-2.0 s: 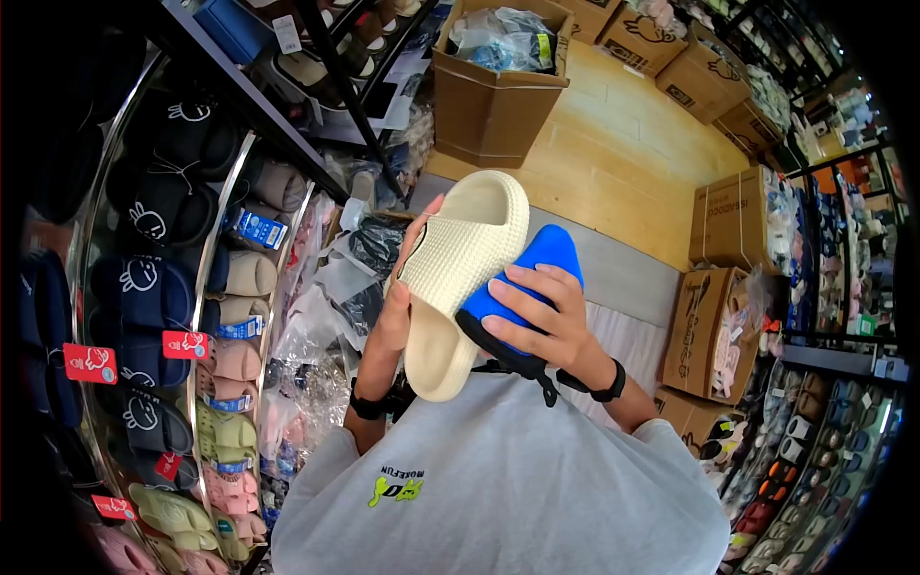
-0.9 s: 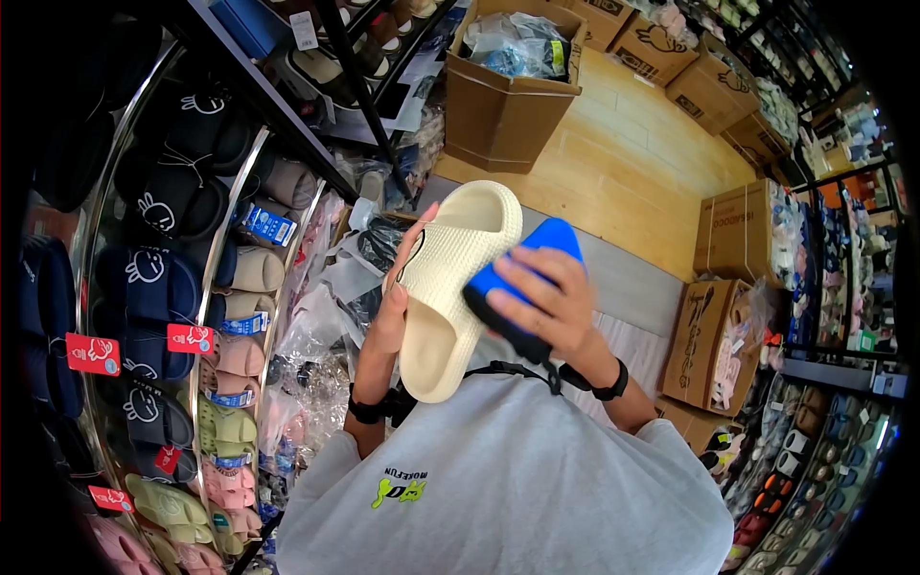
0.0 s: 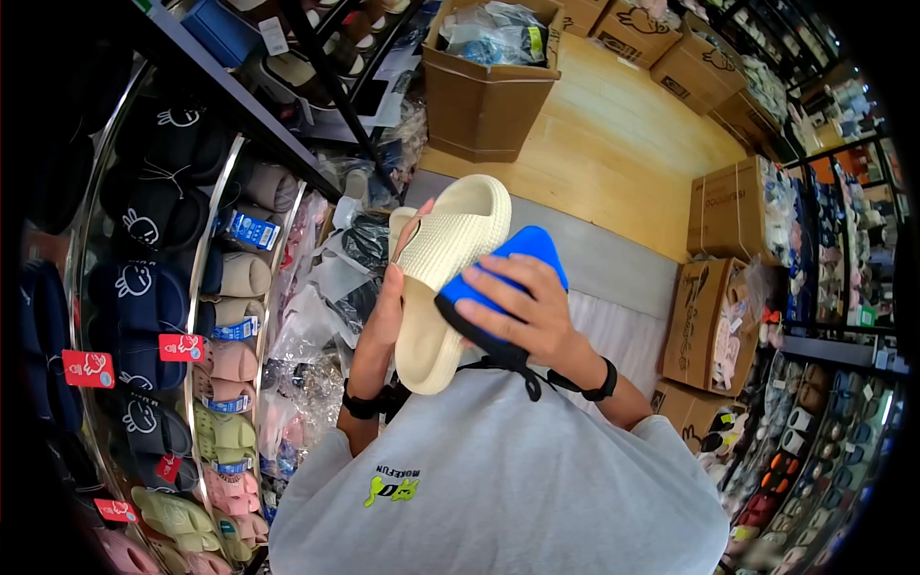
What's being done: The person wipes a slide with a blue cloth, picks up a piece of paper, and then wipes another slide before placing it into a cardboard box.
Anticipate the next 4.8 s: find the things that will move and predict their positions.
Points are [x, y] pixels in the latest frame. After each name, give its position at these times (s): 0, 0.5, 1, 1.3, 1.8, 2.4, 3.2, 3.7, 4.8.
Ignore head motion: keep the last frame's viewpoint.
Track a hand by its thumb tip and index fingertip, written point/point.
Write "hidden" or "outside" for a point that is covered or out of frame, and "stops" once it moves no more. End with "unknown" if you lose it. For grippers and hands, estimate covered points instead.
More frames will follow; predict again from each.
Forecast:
cream slide sandal: [443, 276] [456, 277] [450, 284] [447, 284] [447, 281] [446, 285] [453, 270] [458, 274] [467, 271]
blue and black cleaning cloth: [505, 293] [514, 304] [509, 294] [497, 311] [498, 292] [500, 303] [508, 299] [531, 282] [520, 315]
left hand: [385, 256]/[433, 201] [411, 275]/[439, 200] [409, 289]/[432, 206] [417, 296]/[424, 208] [421, 280]/[429, 206] [421, 293]/[426, 214] [429, 289]/[422, 199] [422, 298]/[427, 194] [428, 280]/[439, 191]
right hand: [477, 323]/[461, 296] [493, 325]/[468, 313] [491, 314]/[475, 288] [480, 332]/[450, 319] [476, 310]/[470, 267] [472, 325]/[469, 283] [476, 328]/[477, 287] [499, 302]/[512, 256] [495, 336]/[482, 325]

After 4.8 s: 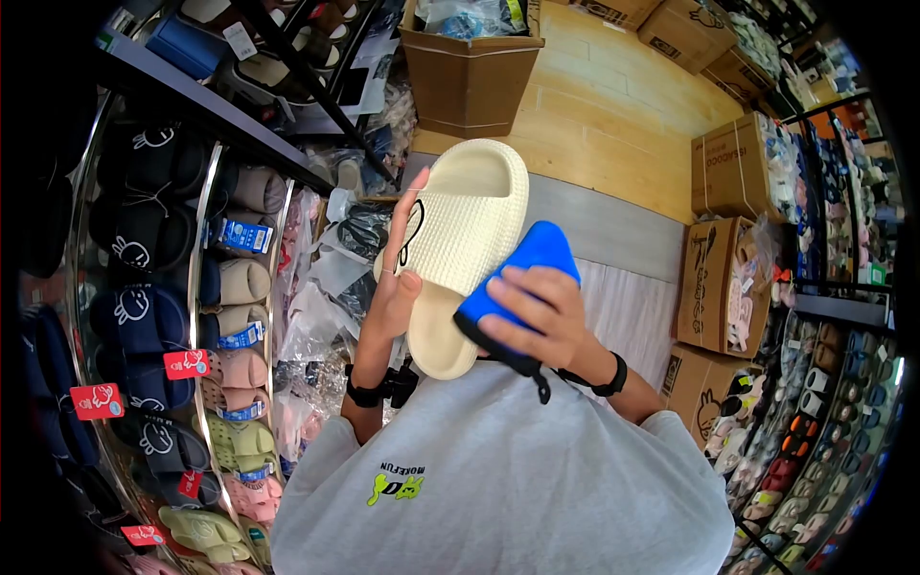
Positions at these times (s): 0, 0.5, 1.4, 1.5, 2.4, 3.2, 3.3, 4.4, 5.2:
cream slide sandal: [459, 253] [447, 256] [440, 263] [437, 264] [414, 253] [426, 252] [425, 253] [432, 250] [426, 244]
blue and black cleaning cloth: [520, 295] [512, 287] [496, 293] [503, 279] [486, 241] [493, 255] [494, 257] [501, 259] [493, 261]
left hand: [414, 268]/[422, 171] [391, 266]/[421, 175] [363, 261]/[424, 182] [368, 261]/[426, 183] [346, 259]/[398, 176] [365, 254]/[415, 174] [362, 259]/[415, 175] [368, 257]/[419, 171] [361, 244]/[407, 168]
right hand: [496, 319]/[480, 309] [490, 316]/[466, 309] [468, 327]/[434, 321] [477, 310]/[449, 293] [468, 274]/[423, 257] [474, 289]/[433, 276] [467, 293]/[433, 281] [479, 291]/[447, 274] [469, 299]/[442, 274]

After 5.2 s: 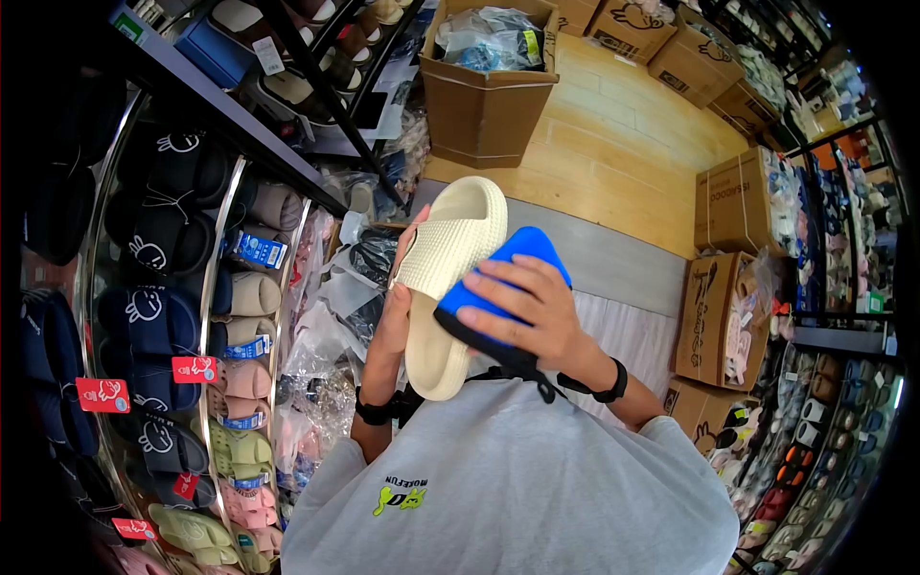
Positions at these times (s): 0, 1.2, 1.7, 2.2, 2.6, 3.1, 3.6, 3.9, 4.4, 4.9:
blue and black cleaning cloth: [506, 299] [515, 298] [527, 285] [521, 297] [518, 299] [512, 304] [520, 286] [513, 290] [530, 278] [521, 295]
left hand: [386, 276]/[429, 205] [388, 280]/[436, 209] [407, 285]/[440, 213] [408, 284]/[431, 208] [394, 282]/[437, 210] [385, 277]/[436, 210] [394, 282]/[435, 215] [392, 276]/[429, 211] [398, 265]/[445, 213] [401, 271]/[443, 210]
right hand: [482, 332]/[460, 309] [489, 329]/[471, 305] [493, 314]/[494, 272] [491, 329]/[479, 300] [493, 328]/[474, 304] [497, 331]/[468, 319] [491, 318]/[486, 278] [493, 320]/[480, 285] [497, 294]/[500, 253] [489, 324]/[476, 293]

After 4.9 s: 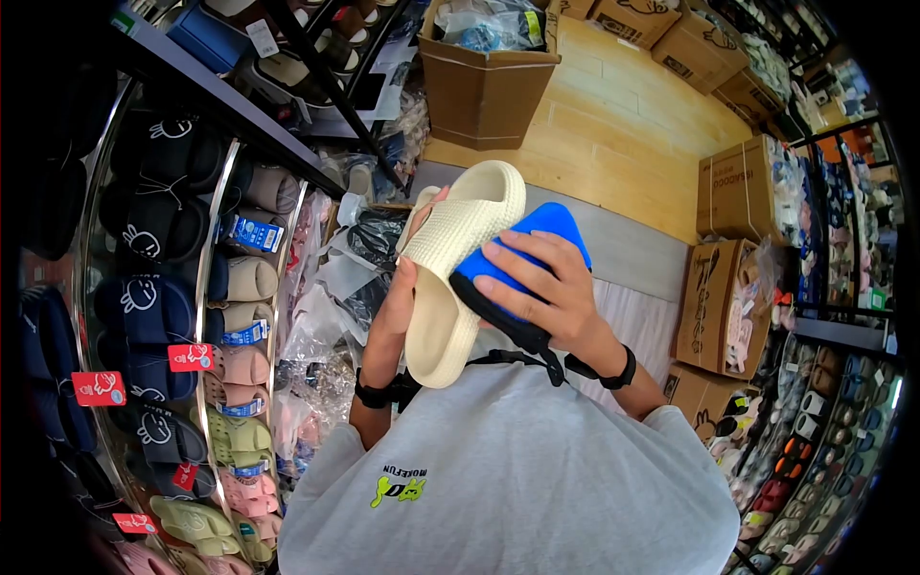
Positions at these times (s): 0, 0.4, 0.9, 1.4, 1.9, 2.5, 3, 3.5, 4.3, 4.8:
left hand: [397, 250]/[441, 188] [398, 256]/[445, 189] [399, 264]/[451, 196] [398, 272]/[448, 200] [386, 266]/[436, 191] unknown
right hand: [489, 305]/[475, 271] [491, 304]/[476, 274] [497, 301]/[488, 258] [490, 308]/[487, 264] [480, 314]/[465, 281] [481, 315]/[471, 280] [493, 301]/[484, 264] [493, 294]/[489, 253] [495, 298]/[494, 255] [491, 312]/[482, 273]

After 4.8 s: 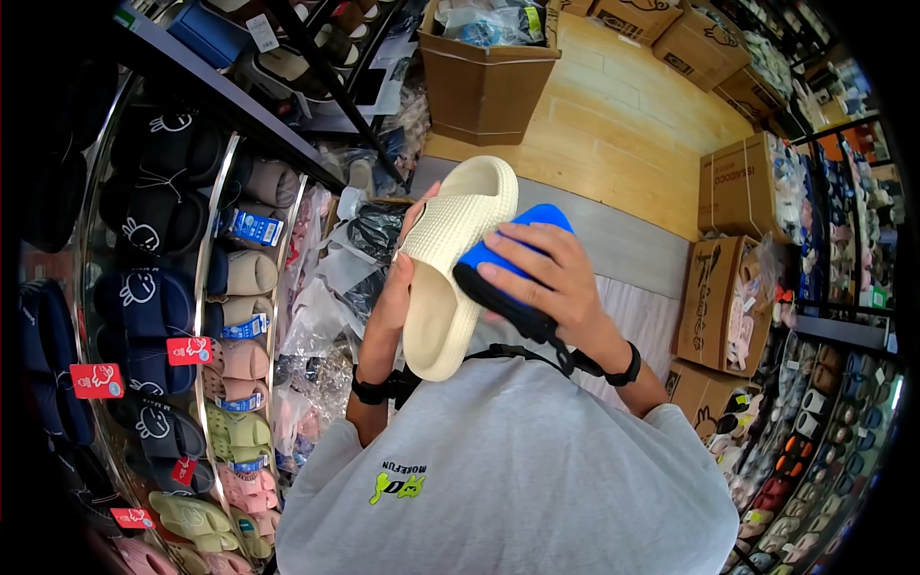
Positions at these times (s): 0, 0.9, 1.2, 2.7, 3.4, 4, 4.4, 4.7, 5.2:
blue and black cleaning cloth: [516, 270] [531, 254] [522, 262] [536, 259] [536, 264] [536, 268] [541, 257] [534, 264] [541, 266]
left hand: [398, 247]/[437, 184] [407, 247]/[442, 186] [400, 248]/[441, 184] [397, 250]/[449, 190] [392, 249]/[443, 192] [404, 249]/[449, 191] [412, 252]/[451, 192] [409, 249]/[449, 191] [415, 256]/[455, 197]
right hand: [490, 302]/[480, 260] [499, 274]/[505, 225] [494, 284]/[491, 239] [501, 282]/[504, 239] unknown

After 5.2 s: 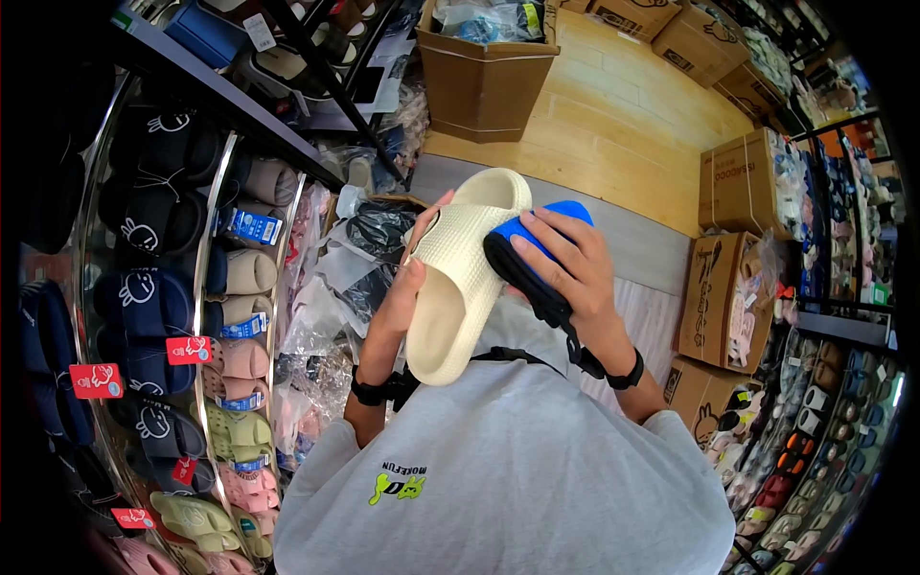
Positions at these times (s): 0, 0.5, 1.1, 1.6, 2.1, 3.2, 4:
blue and black cleaning cloth: [540, 262] [542, 286] [537, 287] [523, 298] [524, 283] [516, 285] [513, 279]
left hand: [413, 252]/[453, 193] [428, 258]/[463, 199] [416, 254]/[461, 208] [399, 256]/[454, 203] [393, 247]/[448, 204] [386, 255]/[437, 197] [386, 254]/[435, 195]
right hand: [513, 276]/[511, 233] [511, 306]/[508, 273] [506, 303]/[506, 265] [498, 320]/[488, 290] [496, 298]/[495, 260] [496, 308]/[487, 270] [495, 305]/[472, 265]

